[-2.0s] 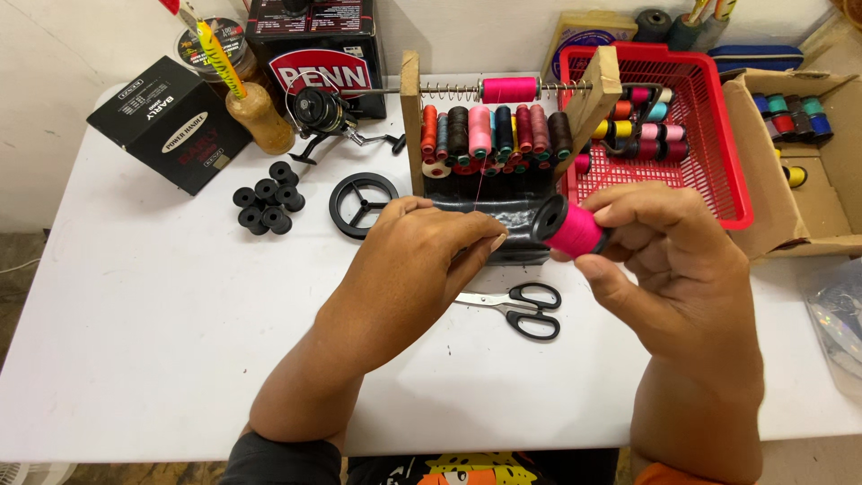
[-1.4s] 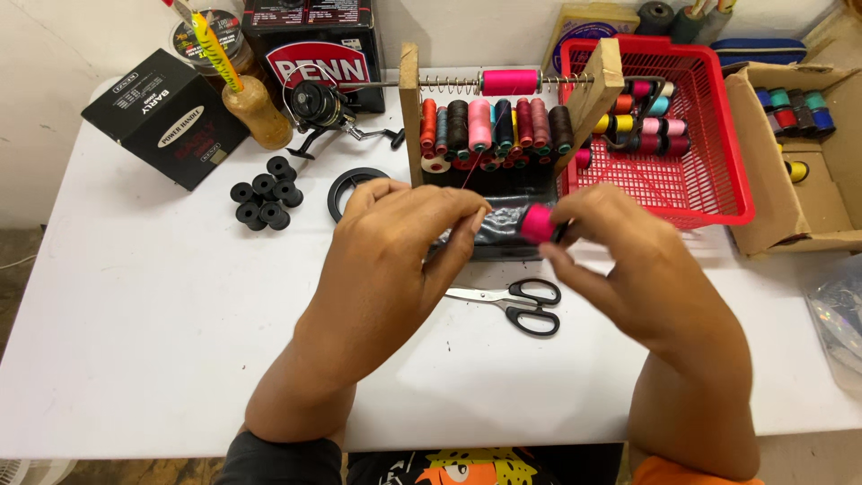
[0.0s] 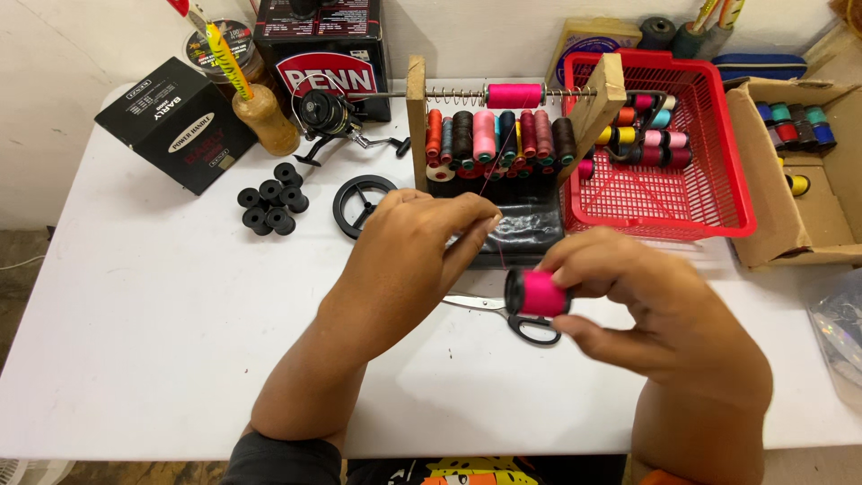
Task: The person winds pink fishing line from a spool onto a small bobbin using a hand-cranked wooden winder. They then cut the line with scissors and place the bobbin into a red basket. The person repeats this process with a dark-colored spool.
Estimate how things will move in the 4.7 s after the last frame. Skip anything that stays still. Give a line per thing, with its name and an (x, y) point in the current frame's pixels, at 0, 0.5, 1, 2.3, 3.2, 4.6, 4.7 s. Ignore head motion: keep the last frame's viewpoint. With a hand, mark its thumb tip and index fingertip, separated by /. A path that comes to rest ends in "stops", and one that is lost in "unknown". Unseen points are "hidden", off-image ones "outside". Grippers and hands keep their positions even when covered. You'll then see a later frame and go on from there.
small black bobbin with pink line: (539, 292) (575, 197) (588, 205) (590, 195) (573, 246) (567, 216) (566, 216)
left hand: (490, 222)/(491, 225) (495, 247)/(497, 250) (497, 247)/(498, 254) (497, 259)/(501, 263) (502, 250)/(500, 250) (505, 254)/(503, 259) (505, 254)/(503, 257)
right hand: (560, 322)/(552, 287) (575, 222)/(596, 189) (594, 241)/(627, 205) (589, 220)/(615, 192) (593, 288)/(614, 244) (572, 250)/(595, 214) (573, 250)/(596, 214)

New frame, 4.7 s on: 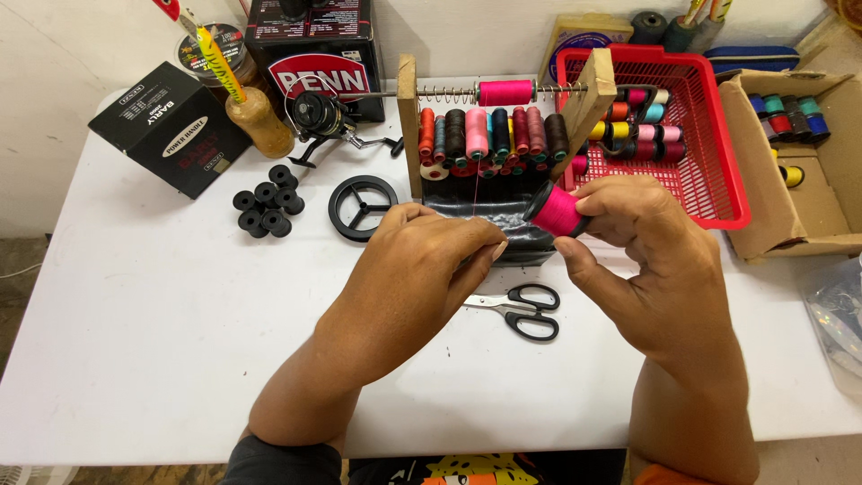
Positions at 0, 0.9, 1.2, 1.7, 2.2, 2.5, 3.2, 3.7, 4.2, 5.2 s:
small black bobbin with pink line: (556, 212) (558, 210) (559, 208) (549, 240) (524, 266) (557, 206) (572, 202) (579, 190) (620, 180) (599, 189)
left hand: (496, 250)/(494, 254) (500, 249)/(497, 255) (499, 252)/(494, 256) (502, 246)/(503, 244) (487, 231)/(489, 227) (489, 246)/(491, 242) (500, 246)/(498, 247) (499, 245)/(500, 248) (534, 250)/(538, 250) (506, 237)/(511, 265)
right hand: (564, 245)/(585, 209) (563, 245)/(586, 205) (563, 243)/(589, 204) (566, 279)/(582, 237) (530, 295)/(533, 270) (559, 233)/(573, 206) (576, 235)/(606, 199) (580, 226)/(615, 190) (617, 214)/(662, 177) (594, 205)/(584, 151)

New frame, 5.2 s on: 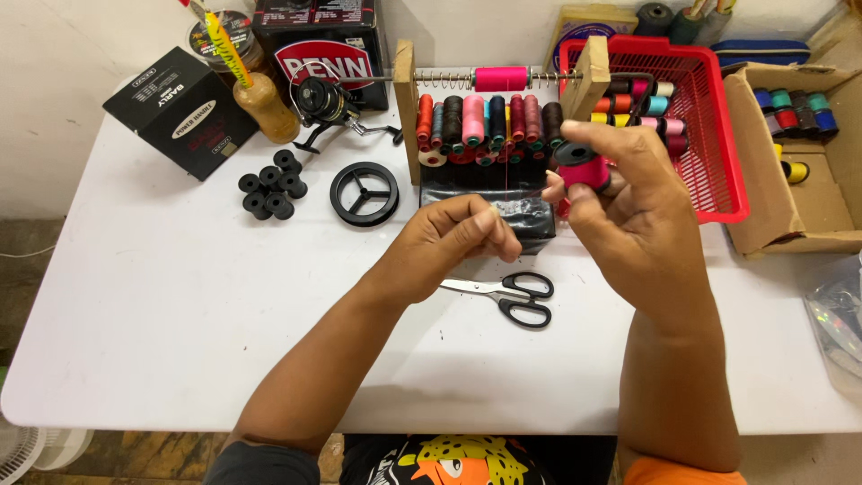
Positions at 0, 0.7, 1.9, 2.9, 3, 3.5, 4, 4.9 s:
small black bobbin with pink line: (582, 168) (536, 217) (505, 241) (498, 271) (499, 273) (510, 280) stops
left hand: (491, 215)/(496, 244) (463, 232)/(478, 252) (462, 243)/(489, 221) (485, 249)/(500, 252) (491, 252)/(506, 256) (420, 262)/(449, 248) (530, 215)/(535, 231) (506, 132)/(511, 143)
right hand: (577, 185)/(567, 131) (532, 226)/(526, 189) (515, 248)/(503, 224) (520, 260)/(500, 251) (523, 260)/(502, 253) (535, 268)/(513, 261) stops

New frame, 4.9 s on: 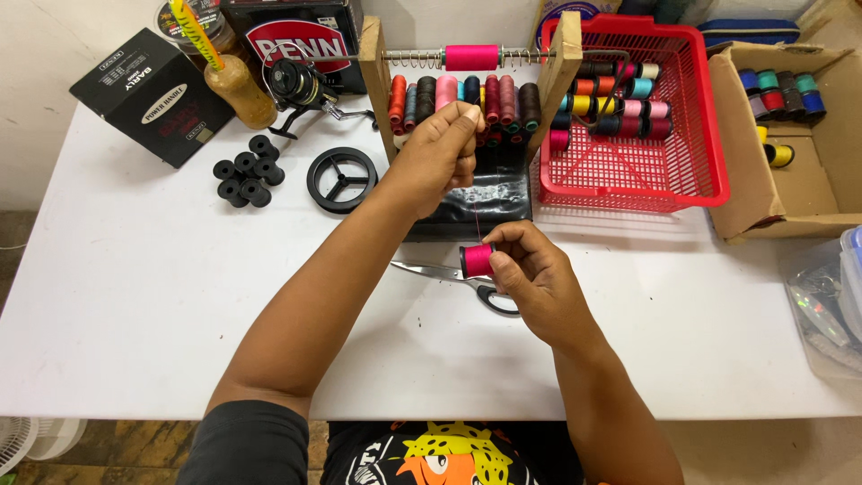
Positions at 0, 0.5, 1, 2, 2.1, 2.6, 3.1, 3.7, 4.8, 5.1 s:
small black bobbin with pink line: (477, 260) (467, 281) (467, 282) (442, 288) (432, 292) (435, 314) (403, 316) (401, 326) (408, 330) (380, 319)
black-handled scissors: (474, 282) (474, 282) (474, 282) (474, 282) (474, 285) (481, 299) (508, 334) (521, 360) (475, 314) (477, 305)
left hand: (477, 113)/(482, 124) (478, 110)/(485, 123) (444, 138)/(468, 142) (441, 302)/(443, 269) (429, 301)/(434, 271) (433, 323)/(441, 293) (398, 325)/(408, 295) (394, 337)/(404, 299) (401, 342)/(410, 305) (375, 330)/(382, 288)
right hand: (496, 252)/(483, 244) (477, 270)/(473, 268) (480, 268)/(471, 271) (472, 284)/(468, 283) (495, 280)/(498, 274) (511, 319)/(494, 288) (552, 355)/(524, 329) (533, 393)/(511, 361) (477, 360)/(466, 324) (479, 334)/(469, 299)

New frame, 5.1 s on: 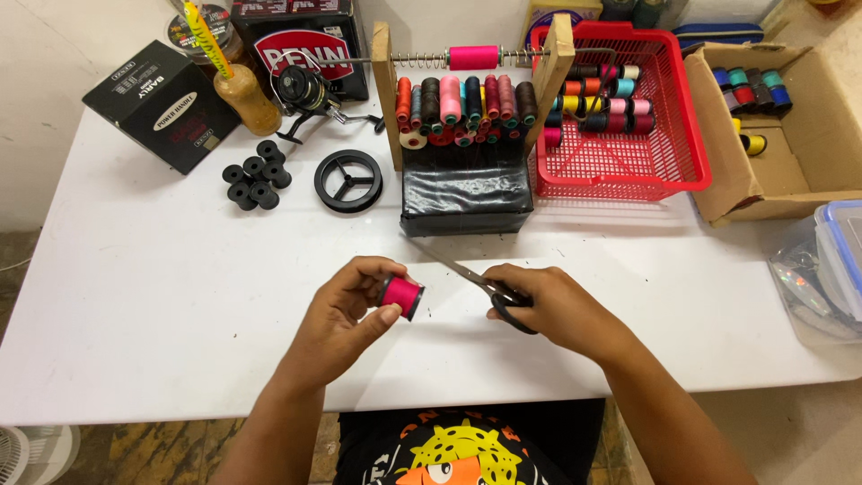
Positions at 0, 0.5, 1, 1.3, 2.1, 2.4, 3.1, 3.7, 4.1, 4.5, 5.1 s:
small black bobbin with pink line: (401, 298) (428, 260) (449, 234) (459, 227) (476, 237) (586, 168) (582, 133) (574, 140) (573, 141) (574, 139) (571, 134)
left hand: (397, 307)/(401, 269) (423, 281)/(421, 237) (449, 251)/(447, 214) (456, 243)/(451, 208) (474, 259)/(468, 217) (466, 266)/(446, 200) (467, 266)/(454, 210) (467, 266)/(454, 210) (468, 266)/(454, 212) (467, 265)/(452, 210) (438, 235)/(433, 213)
right hand: (490, 314)/(479, 283) (506, 296)/(481, 269) (493, 291)/(482, 273) (503, 248)/(495, 212) (487, 260)/(483, 227) (599, 199)/(602, 161) (591, 151)/(591, 129) (585, 150)/(582, 129) (580, 150)/(579, 132) (581, 149)/(582, 129) (655, 122)/(663, 122)

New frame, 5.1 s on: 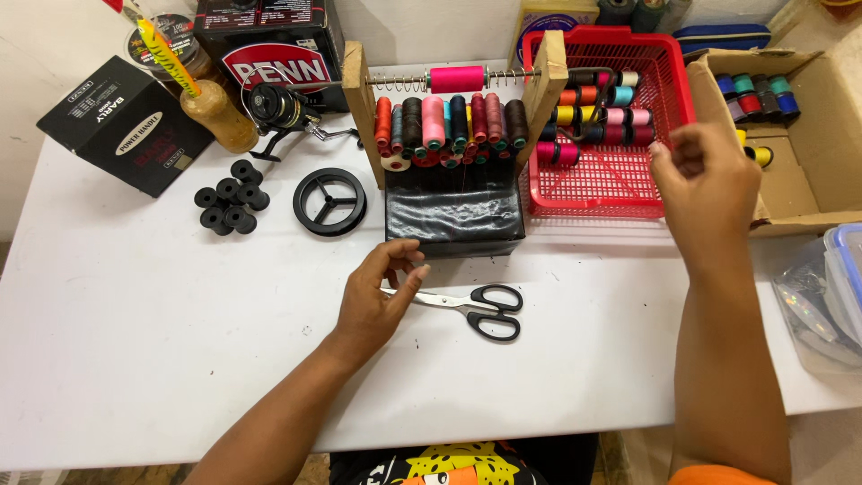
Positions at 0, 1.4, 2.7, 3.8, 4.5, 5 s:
left hand: (423, 272)/(417, 247) (437, 287)/(436, 278) (440, 289)/(445, 283) (430, 282)/(436, 276) (404, 263)/(411, 253) (423, 215)/(424, 182)

